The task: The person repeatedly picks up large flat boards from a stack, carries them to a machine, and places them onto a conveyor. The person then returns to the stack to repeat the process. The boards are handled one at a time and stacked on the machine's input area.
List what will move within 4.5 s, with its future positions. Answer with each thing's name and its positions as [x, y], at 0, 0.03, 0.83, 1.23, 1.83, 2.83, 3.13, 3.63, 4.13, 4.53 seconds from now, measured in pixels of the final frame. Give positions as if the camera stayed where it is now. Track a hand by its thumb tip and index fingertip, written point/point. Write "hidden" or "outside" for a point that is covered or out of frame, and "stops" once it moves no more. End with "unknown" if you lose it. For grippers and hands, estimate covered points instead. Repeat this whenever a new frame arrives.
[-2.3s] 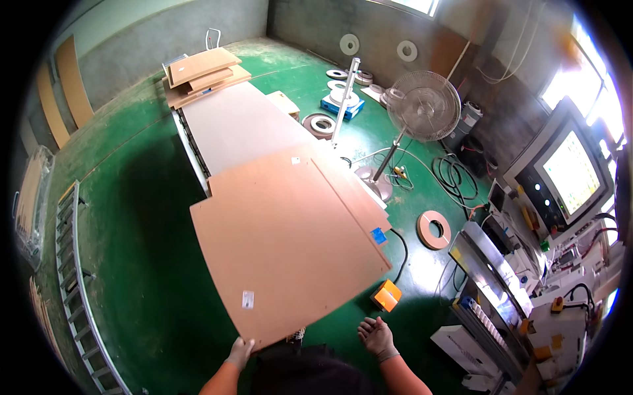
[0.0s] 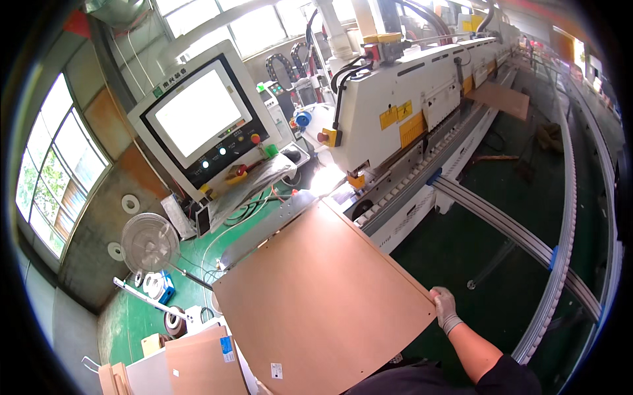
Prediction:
tan board with white label and groove: [321, 301] [324, 300] [351, 266] [385, 241] [421, 222] [437, 189] stops
tan board with blue sticker: [203, 365] [203, 365] [203, 365] [203, 365] [203, 365] [203, 365] [203, 365] [206, 394] outside outside
left hand: [259, 374]/[271, 374] [259, 374]/[271, 374] [275, 357]/[289, 360] [308, 336]/[320, 339] [351, 327]/[358, 336] [286, 389]/[293, 389] outside outside outside outside
right hand: [433, 292]/[432, 290] [436, 290]/[435, 287] [405, 321]/[398, 322] [439, 285]/[431, 281] [417, 299]/[406, 298] [340, 353]/[344, 356] [367, 365]/[378, 366] [382, 372]/[390, 371] [339, 359]/[344, 359] [321, 367]/[325, 362]

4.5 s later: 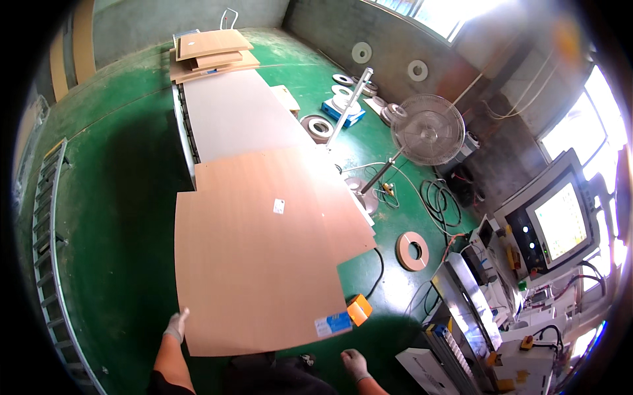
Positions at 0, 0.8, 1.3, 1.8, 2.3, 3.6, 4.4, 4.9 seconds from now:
tan board with blue sticker: [259, 262] [301, 278] [392, 305] [418, 338] [447, 372] [465, 383] outside outside
left hand: [190, 310]/[192, 314] [188, 267]/[197, 275] [283, 247]/[280, 257] [322, 273]/[314, 277] [344, 314]/[334, 308] [358, 359]/[349, 351] [396, 389]/[382, 393] [279, 346]/[272, 344]
right hand: [341, 353]/[344, 353] [360, 333]/[352, 337] [385, 384]/[376, 377] outside outside outside outside outside

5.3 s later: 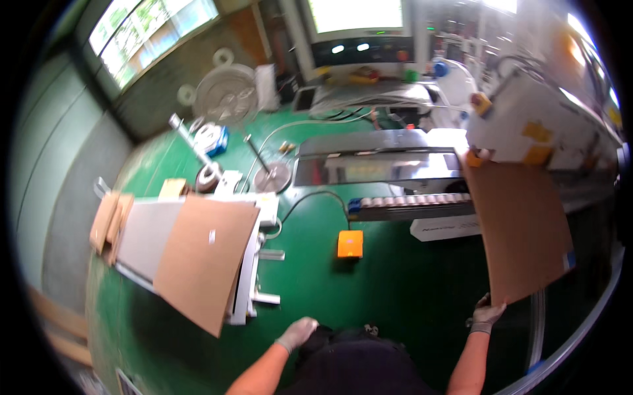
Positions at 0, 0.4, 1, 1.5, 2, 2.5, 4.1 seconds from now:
tan board with blue sticker: [519, 227] [499, 241] stops
tan square board with white label and drilled holes: [206, 257] [206, 257] [214, 261] [216, 276] [226, 309] [235, 285] [375, 240]
left hand: [315, 325]/[313, 328] [264, 340]/[270, 346] [219, 324]/[224, 326] [247, 347]/[248, 345] [212, 372]/[223, 377] [205, 351]/[214, 349] [253, 306]/[262, 300]
right hand: [506, 296]/[496, 292] [389, 325]/[391, 328] [369, 301]/[371, 302] [312, 308]/[317, 307] [284, 274]/[291, 270] [301, 259]/[306, 261] [424, 313]/[413, 319]

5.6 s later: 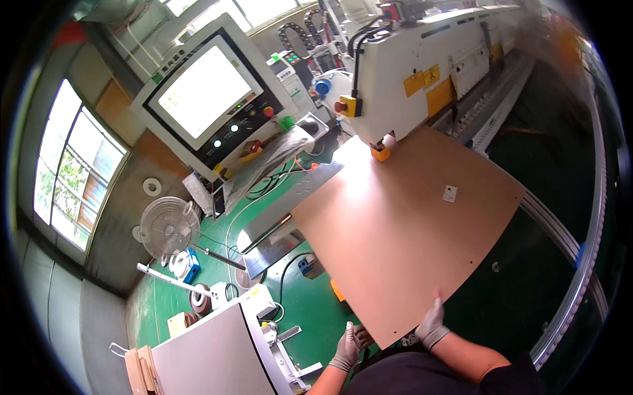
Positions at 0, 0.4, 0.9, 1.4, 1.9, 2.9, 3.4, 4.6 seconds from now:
tan square board with white label and drilled holes: [405, 227] [430, 206] [456, 178] hidden hidden hidden hidden hidden
small stack of tan square boards: [133, 371] [133, 371] [133, 371] [133, 371] [133, 371] [133, 371] [133, 371] [145, 384]
left hand: [351, 324]/[367, 325] [345, 364]/[351, 371] [371, 372]/[373, 370] outside outside outside outside outside
right hand: [439, 289]/[420, 285] [464, 265]/[446, 260] [359, 340]/[363, 348] [332, 391]/[337, 394] [275, 385]/[275, 379] outside outside outside

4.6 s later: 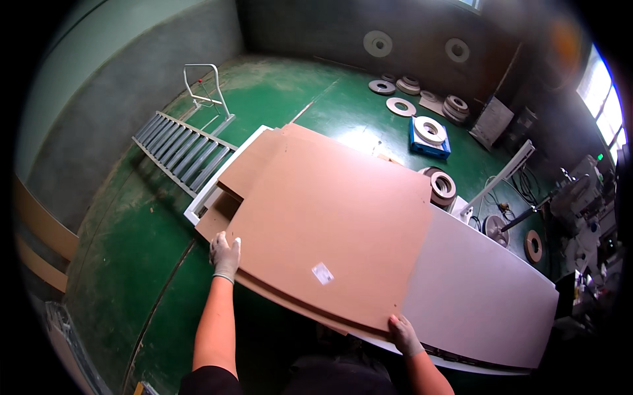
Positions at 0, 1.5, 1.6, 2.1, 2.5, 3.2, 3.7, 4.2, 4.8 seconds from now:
small stack of tan square boards: [328, 232] [337, 233] [339, 232] [348, 256] [384, 276] [428, 298] [451, 322] [478, 333] [506, 327]
left hand: [237, 239]/[223, 232] [245, 237]/[238, 241] [242, 239]/[237, 241] [252, 279]/[230, 269] [296, 300]/[277, 294] [362, 309]/[351, 317] [425, 299]/[406, 304] [462, 340]/[449, 341] [389, 360]/[379, 358]
right hand: [394, 316]/[385, 314] [406, 305]/[392, 305] [406, 305]/[396, 303] [426, 321]/[415, 318] [459, 341]/[448, 341] [478, 370]/[469, 374] outside [493, 394]/[489, 385] [471, 372]/[475, 372]

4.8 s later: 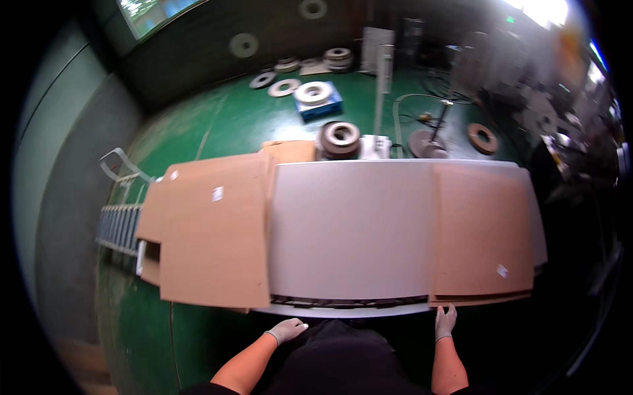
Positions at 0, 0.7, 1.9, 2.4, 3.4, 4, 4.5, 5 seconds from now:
small stack of tan square boards: [482, 234] [446, 230] stops
tan square board with white label: [215, 235] [225, 240] [398, 272] [474, 264] [487, 230] stops
long tan board with white label: [151, 212] [151, 212] [151, 212] [151, 212] [151, 212] [218, 213] [217, 246] [207, 243]
left hand: [307, 327]/[303, 327] [226, 323]/[226, 321] [317, 266]/[318, 273] [393, 309]/[392, 304] [251, 271]/[260, 275] [238, 243]/[247, 241] [227, 290]/[241, 286] [218, 289]/[231, 285]
right hand: [440, 309]/[449, 305] [270, 276]/[271, 283] [443, 346]/[435, 348] [454, 314]/[452, 308] [403, 294]/[400, 298] [364, 343]/[364, 344] [276, 289]/[281, 285] [249, 263]/[253, 258]

